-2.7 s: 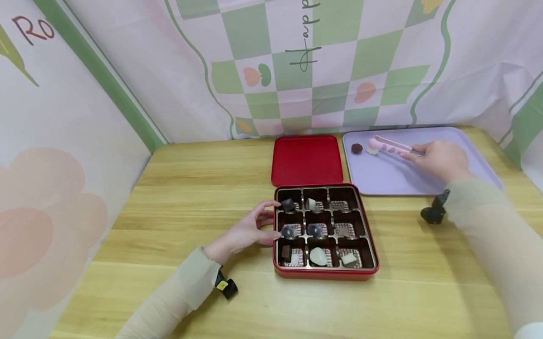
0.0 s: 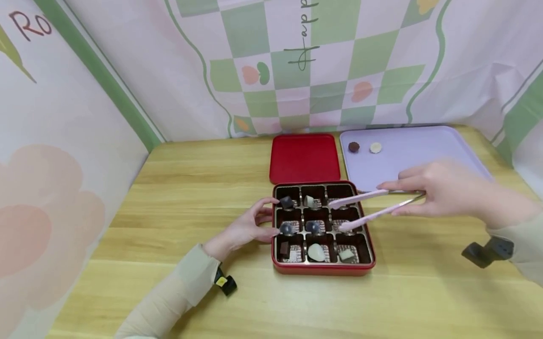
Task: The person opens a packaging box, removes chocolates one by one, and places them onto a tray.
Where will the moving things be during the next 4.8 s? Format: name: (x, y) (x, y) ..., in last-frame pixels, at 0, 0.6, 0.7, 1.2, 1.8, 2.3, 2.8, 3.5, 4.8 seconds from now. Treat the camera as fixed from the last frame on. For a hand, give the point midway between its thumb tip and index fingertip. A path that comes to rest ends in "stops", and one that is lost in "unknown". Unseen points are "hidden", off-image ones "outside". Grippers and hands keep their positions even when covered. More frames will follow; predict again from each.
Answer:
pink tongs: (378, 204) (382, 227) (382, 228) (377, 234) (363, 240) (364, 240) (369, 236) (375, 231) (367, 212)
square white chocolate: (345, 254) (345, 254) (345, 254) (345, 254) (345, 254) (344, 254) (346, 249) (346, 241) (337, 216)
right hand: (397, 203) (399, 224) (400, 225) (394, 229) (383, 233) (383, 235) (389, 233) (399, 230) (394, 213)

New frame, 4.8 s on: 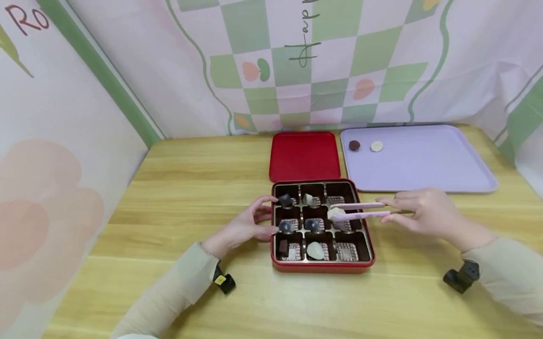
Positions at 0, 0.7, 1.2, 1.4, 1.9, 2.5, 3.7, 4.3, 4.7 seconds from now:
pink tongs: (367, 211) (388, 187) (403, 170) (410, 163) (422, 149) (419, 150) (407, 151) (375, 162) (355, 173)
square white chocolate: (336, 215) (356, 182) (374, 165) (382, 157) (397, 143) stops
right hand: (394, 212) (414, 190) (429, 176) (436, 168) (442, 153) (442, 153) (434, 156) (395, 165) (374, 176)

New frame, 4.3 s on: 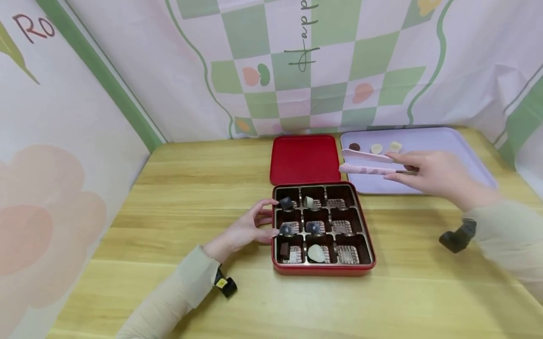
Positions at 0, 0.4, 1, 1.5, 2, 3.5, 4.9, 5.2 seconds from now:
pink tongs: (375, 164) (355, 176) (334, 187) (326, 192) (324, 194) (328, 192) (349, 184) (358, 177)
white teardrop chocolate: (308, 202) (308, 202) (308, 202) (308, 202) (307, 202) (307, 195) (324, 184) (332, 175)
right hand: (395, 167) (374, 178) (353, 186) (346, 189) (342, 191) (350, 189) (372, 185) (381, 177)

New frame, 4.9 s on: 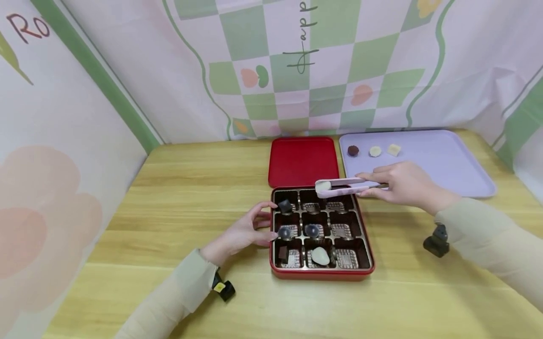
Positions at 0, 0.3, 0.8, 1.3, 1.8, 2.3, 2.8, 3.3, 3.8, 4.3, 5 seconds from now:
pink tongs: (348, 186) (357, 179) (375, 161) (377, 160) (375, 163) (376, 165) (379, 155) (366, 170) (350, 188) (344, 198) (338, 212)
white teardrop chocolate: (323, 186) (331, 177) (352, 157) (356, 157) (358, 163) stops
right hand: (371, 187) (380, 180) (397, 166) (397, 161) (395, 165) (399, 166) (399, 159) (390, 169) (374, 187) (367, 194) (362, 206)

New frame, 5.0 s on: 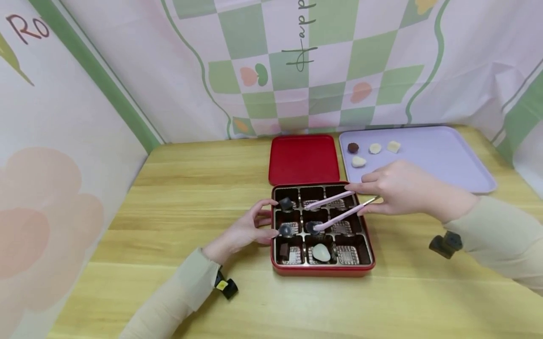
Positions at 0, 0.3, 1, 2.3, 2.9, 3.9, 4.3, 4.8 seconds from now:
pink tongs: (339, 209) (339, 210) (329, 213) (326, 218) (327, 218) (337, 202) (348, 195) (367, 183)
round dark chocolate: (312, 227) (312, 227) (312, 227) (312, 227) (312, 227) (316, 206) (325, 196) (344, 183)
right hand: (362, 202) (361, 204) (351, 205) (346, 211) (347, 211) (361, 200) (372, 194) (390, 185)

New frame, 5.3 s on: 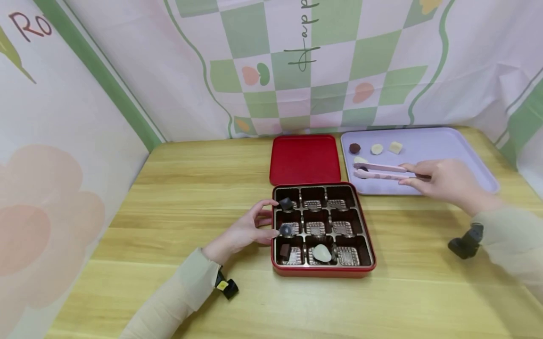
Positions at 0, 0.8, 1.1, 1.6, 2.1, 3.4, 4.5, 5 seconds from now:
pink tongs: (386, 171) (398, 156) (400, 158) (399, 158) (405, 154) (353, 191) (334, 235) (332, 239)
round dark chocolate: (362, 169) (377, 157) stops
right hand: (410, 176) (421, 160) (421, 162) (422, 163) (429, 160) (375, 192) (356, 227) (355, 229)

